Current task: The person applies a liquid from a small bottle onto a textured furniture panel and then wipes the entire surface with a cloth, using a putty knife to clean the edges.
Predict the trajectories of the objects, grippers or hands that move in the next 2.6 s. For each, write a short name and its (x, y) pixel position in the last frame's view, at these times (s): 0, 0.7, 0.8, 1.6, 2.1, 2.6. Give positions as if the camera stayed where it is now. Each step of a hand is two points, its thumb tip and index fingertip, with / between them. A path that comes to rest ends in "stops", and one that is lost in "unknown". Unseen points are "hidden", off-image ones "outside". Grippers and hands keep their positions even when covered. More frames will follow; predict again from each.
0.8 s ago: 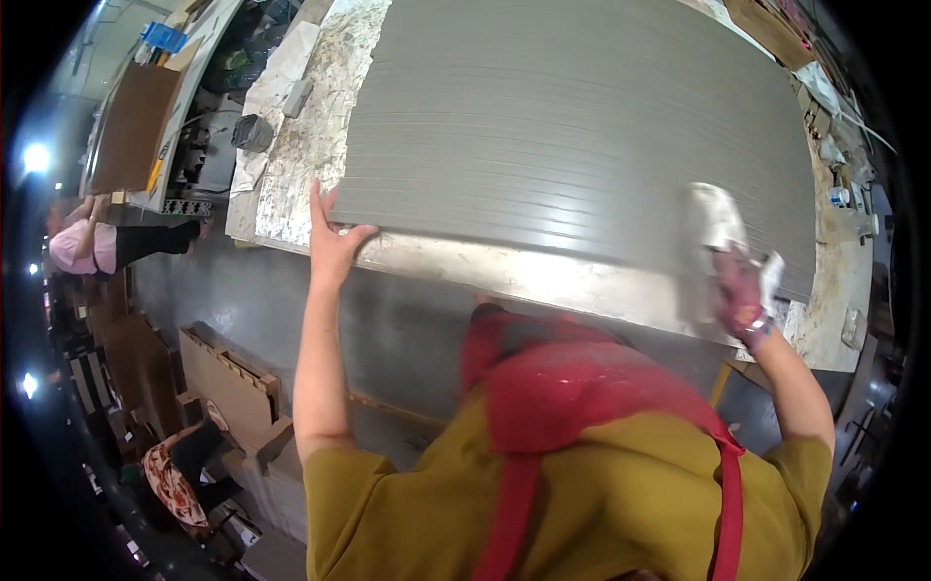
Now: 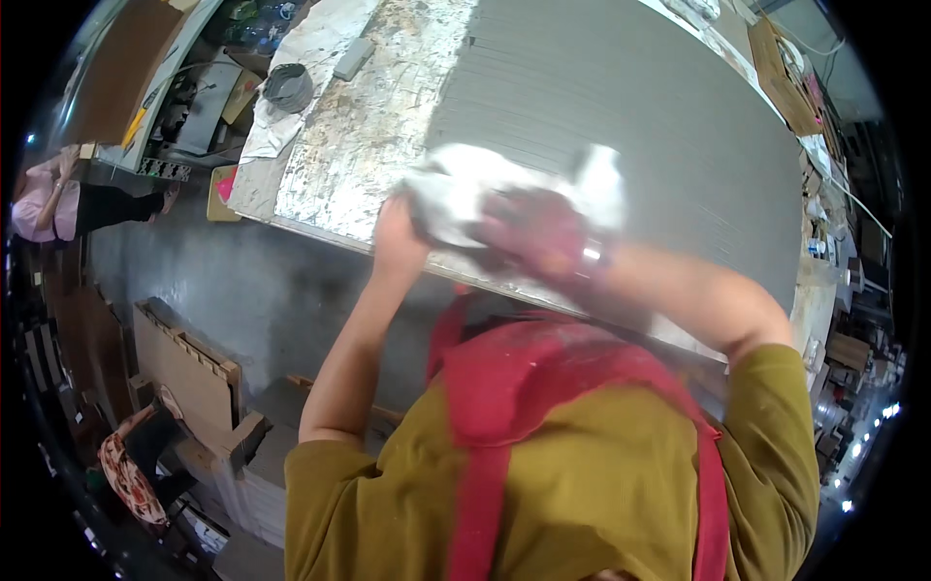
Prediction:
white cloth: (487, 189) (480, 181) (607, 200) (529, 168) (594, 169) (718, 153)
left hand: (445, 226)/(425, 187) (445, 228)/(423, 186) (446, 230)/(421, 183) (402, 226)/(412, 185) (412, 80)/(441, 80) (400, 10)/(436, 17)
right hand: (509, 253)/(496, 235) (513, 238)/(502, 217) (619, 255)/(613, 234) (554, 217)/(555, 190) (597, 220)/(591, 206) (706, 160)/(700, 153)

